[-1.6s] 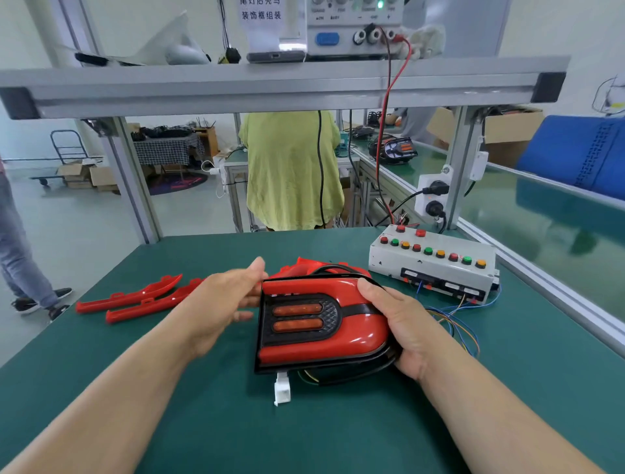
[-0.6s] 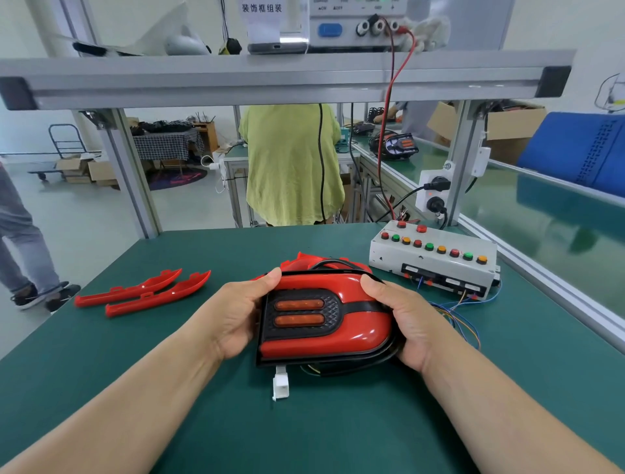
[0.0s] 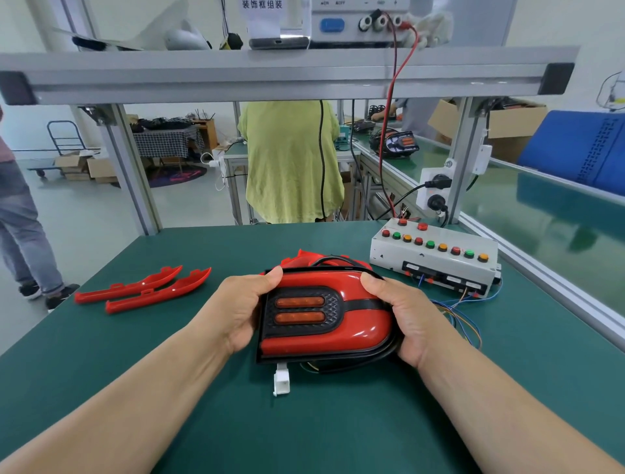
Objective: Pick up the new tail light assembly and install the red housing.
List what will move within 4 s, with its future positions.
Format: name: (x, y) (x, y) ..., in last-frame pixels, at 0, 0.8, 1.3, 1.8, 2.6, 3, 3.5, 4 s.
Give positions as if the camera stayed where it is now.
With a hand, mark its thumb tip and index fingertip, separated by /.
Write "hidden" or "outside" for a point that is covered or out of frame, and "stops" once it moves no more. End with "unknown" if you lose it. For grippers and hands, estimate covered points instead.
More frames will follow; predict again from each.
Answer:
red and black tail light assembly with cable: (327, 315) (325, 314) (323, 313) (317, 325) (319, 327) (315, 330) (322, 339) (322, 342)
left hand: (283, 272)/(299, 284) (287, 268)/(309, 282) (287, 267)/(303, 286) (291, 271)/(303, 298) (254, 315)/(256, 329) (249, 283)/(248, 285) (237, 249)/(243, 237) (240, 251)/(254, 240)
right hand: (357, 284)/(347, 283) (354, 288)/(344, 281) (355, 280)/(344, 280) (362, 283)/(347, 289) (362, 282)/(348, 284) (360, 288)/(343, 285) (364, 293)/(346, 299) (365, 291)/(348, 299)

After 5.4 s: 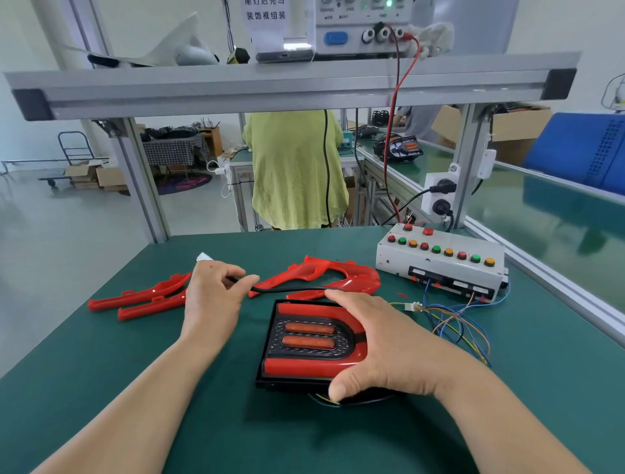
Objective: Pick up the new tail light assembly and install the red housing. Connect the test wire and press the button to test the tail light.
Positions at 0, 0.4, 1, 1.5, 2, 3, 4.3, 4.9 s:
red and black tail light assembly with cable: (328, 344) (338, 329) (339, 333) (336, 331) (361, 338) stops
multicolored test wires with white connector: (455, 324) (455, 324) (455, 324) (455, 324) (447, 327) (429, 302) (401, 286) (401, 285)
left hand: (254, 274)/(248, 279) (232, 276)/(221, 245) (180, 259)/(185, 232) (277, 275)/(287, 269) (274, 274)/(281, 276) (298, 288)/(297, 293) (345, 273)/(351, 276) (348, 282)/(357, 276)
right hand: (321, 398)/(323, 283) (333, 395)/(325, 268) (334, 398)/(323, 273) (377, 276)/(371, 266) (426, 310)/(427, 310) (409, 279)/(400, 280) (379, 282)/(367, 265) (375, 290)/(371, 257)

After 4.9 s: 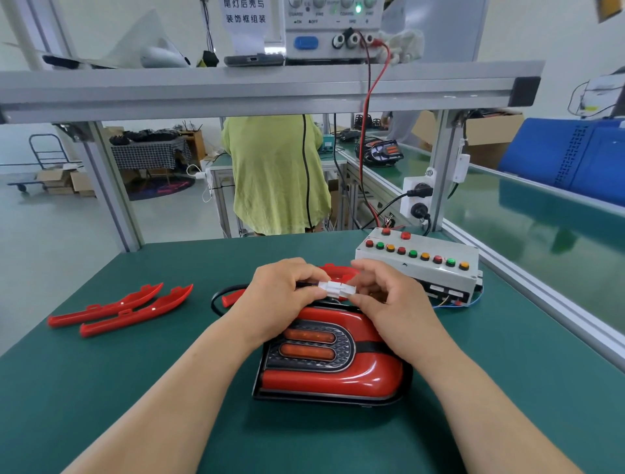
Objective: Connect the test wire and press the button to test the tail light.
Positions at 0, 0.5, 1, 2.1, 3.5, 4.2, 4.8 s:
multicolored test wires with white connector: (369, 296) (366, 296) (369, 296) (382, 305) (411, 292) (409, 293) (405, 293)
left hand: (323, 290)/(333, 283) (326, 289)/(334, 285) (326, 289)/(335, 287) (302, 283)/(282, 312) (363, 264)/(358, 233) (376, 281)/(368, 239) (374, 280)/(363, 240)
right hand: (351, 298)/(347, 264) (340, 298)/(343, 271) (348, 294)/(344, 291) (366, 302)/(364, 305) (403, 285)/(399, 295) (400, 286)/(396, 295) (394, 284)/(395, 292)

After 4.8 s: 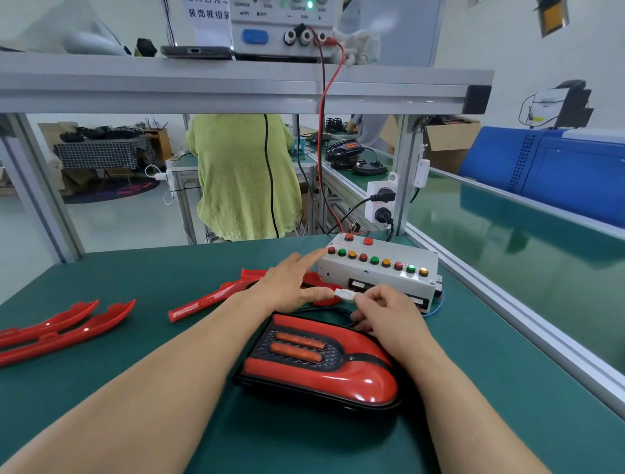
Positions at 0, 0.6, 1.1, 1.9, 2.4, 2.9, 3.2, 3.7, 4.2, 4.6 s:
left hand: (335, 288)/(325, 247) (201, 265)/(230, 268) (205, 274)/(239, 282) (212, 272)/(243, 282) (210, 273)/(242, 281) (211, 273)/(243, 283) (212, 272)/(244, 281) (213, 271)/(245, 281) (237, 273)/(260, 285) (243, 275)/(265, 288)
right hand: (355, 293)/(355, 301) (341, 274)/(354, 251) (327, 280)/(348, 267) (370, 277)/(396, 266) (374, 280)/(404, 266) (373, 279)/(397, 270) (335, 276)/(348, 277) (332, 273)/(345, 273) (360, 290)/(350, 297) (352, 303)/(362, 297)

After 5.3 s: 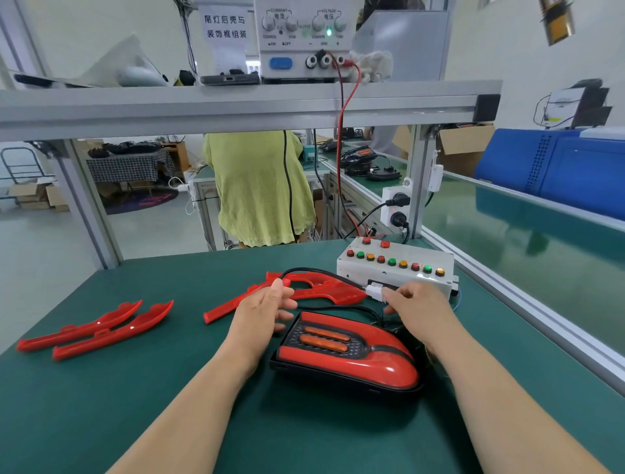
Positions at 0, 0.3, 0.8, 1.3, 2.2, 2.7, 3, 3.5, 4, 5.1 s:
red and black tail light assembly with cable: (346, 351) (346, 351) (345, 351) (336, 351) (315, 354) stops
multicolored test wires with white connector: (394, 300) (394, 299) (395, 293) (389, 290) (352, 299) (345, 297) (345, 295) (347, 294) (348, 294) (411, 345)
left hand: (274, 279)/(294, 292) (275, 279)/(295, 292) (297, 285)/(307, 310) (289, 306)/(296, 323) (311, 278)/(319, 278) (320, 292)/(326, 288) (318, 293)/(325, 286) (316, 289)/(320, 292) (316, 290)/(320, 294) (258, 265)/(255, 284)
right hand: (383, 287)/(385, 304) (382, 288)/(387, 301) (378, 292)/(389, 286) (371, 286)/(372, 276) (335, 301)/(329, 295) (323, 298)/(322, 286) (321, 299)/(319, 291) (327, 299)/(323, 293) (327, 298)/(324, 294) (398, 308)/(403, 316)

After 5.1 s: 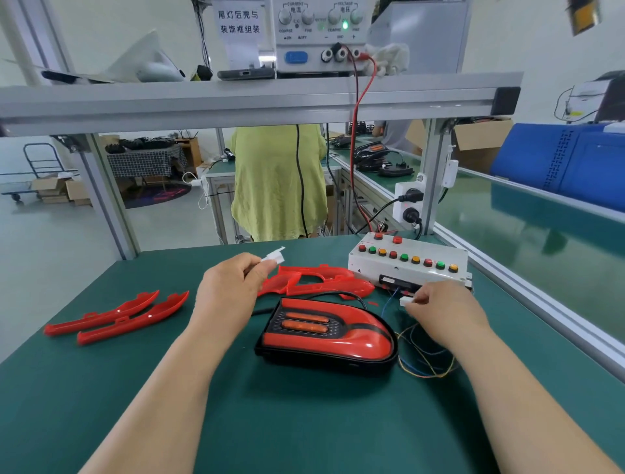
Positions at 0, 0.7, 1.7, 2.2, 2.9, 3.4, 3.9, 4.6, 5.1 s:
red and black tail light assembly with cable: (327, 333) (325, 330) (315, 333) (310, 267) (373, 278) (373, 282) (324, 315) (351, 279) (360, 271)
multicolored test wires with white connector: (422, 340) (397, 363) stops
left hand: (271, 257)/(269, 276) (274, 298)/(271, 305) (272, 267)/(260, 304) (250, 245)/(273, 272) (315, 290)/(316, 334) (315, 283)/(330, 324) (268, 240)/(322, 266) (297, 253)/(347, 274) (303, 251)/(336, 262)
right hand: (410, 304)/(414, 311) (357, 373)/(351, 285) (358, 384)/(333, 276) (340, 286)/(334, 271) (412, 248)/(360, 249) (403, 258)/(367, 257) (337, 288)/(311, 303) (382, 254)/(354, 264) (389, 235)/(362, 254)

